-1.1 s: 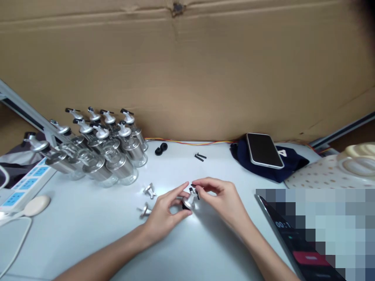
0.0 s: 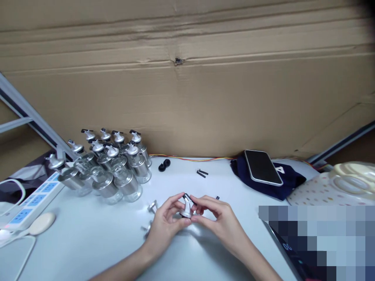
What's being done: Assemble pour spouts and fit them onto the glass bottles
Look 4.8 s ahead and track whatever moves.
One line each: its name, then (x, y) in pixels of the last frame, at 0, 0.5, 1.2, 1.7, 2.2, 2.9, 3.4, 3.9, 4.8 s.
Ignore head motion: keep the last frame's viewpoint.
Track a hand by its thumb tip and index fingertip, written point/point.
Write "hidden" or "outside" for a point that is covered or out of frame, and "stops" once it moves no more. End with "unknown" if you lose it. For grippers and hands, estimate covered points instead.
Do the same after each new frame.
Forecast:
silver pour spout with black lever and stopper: (187, 209) (184, 211) (187, 206) (194, 205) (208, 200) (218, 196) (209, 196) (209, 207) (208, 217)
glass bottle with steel sleeve: (127, 183) (127, 183) (127, 183) (127, 183) (130, 185) (196, 231) (200, 222) (199, 229) (199, 234)
left hand: (191, 220)/(184, 195) (191, 220)/(183, 198) (187, 214)/(190, 203) (180, 215)/(182, 191) (124, 174)/(117, 160) (201, 220)/(186, 177) (209, 220)/(204, 182) (207, 229)/(207, 202) (208, 227)/(207, 220)
right hand: (189, 215)/(185, 200) (188, 214)/(189, 214) (190, 213)/(186, 205) (198, 210)/(201, 205) (213, 202)/(208, 193) (222, 196)/(214, 188) (207, 213)/(211, 191) (204, 218)/(206, 204) (209, 225)/(205, 217)

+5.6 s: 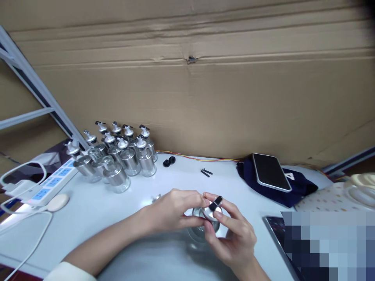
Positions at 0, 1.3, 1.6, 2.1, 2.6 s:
silver pour spout with black lever and stopper: (211, 211) (201, 200) (184, 197) (120, 166) (92, 152)
glass bottle with steel sleeve: (200, 227) (191, 214) (179, 201) (127, 182) (103, 169)
glass bottle with steel sleeve: (116, 175) (116, 177) (113, 185) (116, 214) (129, 194)
left hand: (209, 224)/(209, 215) (114, 170)/(114, 169) (109, 175)/(108, 176) (109, 199)/(111, 200) (122, 185)/(124, 190)
right hand: (207, 218)/(210, 214) (203, 208)/(204, 204) (189, 201)/(188, 201) (122, 173)/(122, 170) (140, 176)/(130, 175)

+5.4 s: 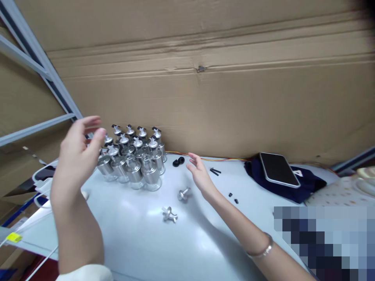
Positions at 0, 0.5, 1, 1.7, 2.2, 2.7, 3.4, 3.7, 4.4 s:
silver pour spout: (184, 195) (178, 190) (199, 199) (205, 199) (208, 202) (209, 206) stops
small black spout cap: (236, 201) hidden hidden hidden hidden (236, 199) (216, 191) (214, 191) (214, 193)
left hand: (101, 129)/(101, 116) (178, 197)/(181, 180) (205, 206)/(198, 197) (207, 207)/(206, 195) (210, 213)/(213, 204) (212, 217)/(215, 208) (213, 219)/(214, 209) (212, 218)/(213, 207) (212, 220)/(215, 210)
right hand: (186, 164)/(186, 153) (211, 190)/(205, 188) (212, 195)/(207, 192) (208, 202)/(208, 202) (222, 197)/(221, 200) (240, 201)/(237, 201) (217, 194)/(217, 193) (214, 194)/(216, 195) (213, 199)/(220, 202)

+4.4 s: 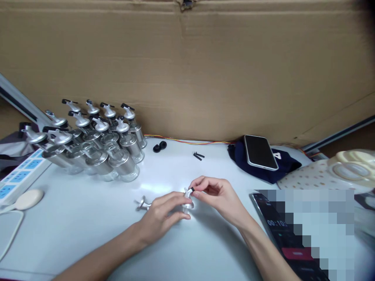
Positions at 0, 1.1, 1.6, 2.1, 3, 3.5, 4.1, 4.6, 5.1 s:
silver pour spout: (188, 201) (187, 192) (190, 192) (197, 186) (208, 187) (197, 186) (192, 184) (190, 187) (185, 179)
small black spout cap: (192, 189) (186, 181) (191, 179) hidden hidden hidden hidden hidden hidden
black ribbed rubber stopper: (156, 148) (156, 148) (156, 148) (164, 158) (185, 184) (188, 186) (183, 184) (183, 187) (184, 183)
black ribbed rubber stopper: (163, 145) (163, 145) (163, 145) (163, 144) (162, 173) stops
left hand: (189, 215)/(193, 204) (184, 204)/(189, 196) (180, 194)/(184, 178) (165, 146)/(166, 139) (190, 196)/(186, 182) (184, 190)/(186, 181) (179, 187)/(184, 181) (180, 189)/(185, 185) (184, 186)/(179, 185)
right hand: (192, 193)/(199, 195) (188, 189)/(187, 185) (192, 182)/(196, 181) (201, 175)/(199, 177) (212, 172)/(213, 183) (200, 178)/(201, 184) (195, 187)/(192, 185) (193, 188)/(189, 187) (186, 190)/(182, 178)

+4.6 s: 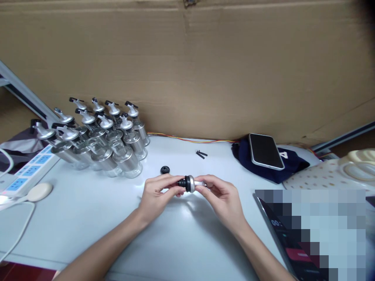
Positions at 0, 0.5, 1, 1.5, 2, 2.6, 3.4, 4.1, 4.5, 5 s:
silver pour spout: (192, 183) (187, 176) (190, 181) (189, 184) (187, 189) (188, 184) (187, 180) (187, 180) (188, 183) (190, 184)
black ribbed rubber stopper: (185, 183) (187, 180) (190, 184) (189, 189) (187, 193) (189, 188) (187, 188) (186, 191) (188, 192) (190, 192)
thin black spout lever: (203, 153) (203, 153) (203, 153) (203, 153) (203, 153) (203, 153) (203, 153) (203, 151) (192, 167) (191, 169)
left hand: (182, 185)/(188, 181) (186, 183)/(181, 182) (189, 184)/(186, 180) (192, 194)/(184, 184) (188, 202)/(180, 191) (185, 193)/(187, 184) (188, 191)/(191, 178) (189, 193)/(182, 167) (190, 195)/(182, 160) (191, 197)/(183, 161)
right hand: (195, 185)/(191, 183) (188, 186)/(185, 175) (191, 185)/(186, 181) (187, 193)/(188, 186) (189, 201)/(187, 194) (191, 195)/(188, 185) (190, 182)/(187, 182) (206, 152)/(205, 155) (198, 172)/(195, 175) (198, 175)/(193, 176)

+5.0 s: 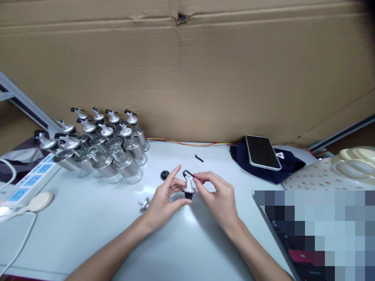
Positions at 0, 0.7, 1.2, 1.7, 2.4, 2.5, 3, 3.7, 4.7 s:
silver pour spout: (189, 187) (187, 187) (186, 184) (188, 187) (189, 184) (187, 183) (187, 183) (184, 180) (194, 177)
small black spout cap: (185, 175) (184, 174) (181, 171) (185, 174) (185, 172) (182, 170) (178, 172) (181, 167) hidden
black ribbed rubber stopper: (189, 196) (186, 195) (185, 192) (187, 196) (188, 193) (187, 192) (187, 191) (184, 188) (192, 184)
thin black spout lever: (189, 173) (189, 174) (186, 171) (189, 174) (190, 173) (188, 172) (185, 174) (184, 169) (197, 165)
left hand: (191, 201)/(181, 165) (188, 201)/(185, 169) (188, 199)/(182, 168) (190, 204)/(186, 172) (190, 200)/(183, 166) (183, 190)/(182, 168) (182, 188)/(187, 184) (178, 183)/(182, 179) (124, 153)/(111, 141)
right hand: (197, 178)/(192, 180) (197, 181)/(194, 184) (184, 200)/(186, 170) (186, 193)/(188, 177) (191, 188)/(195, 177) (195, 184)/(195, 175) (193, 186)/(187, 186) (189, 191)/(186, 182) (198, 184)/(189, 179)

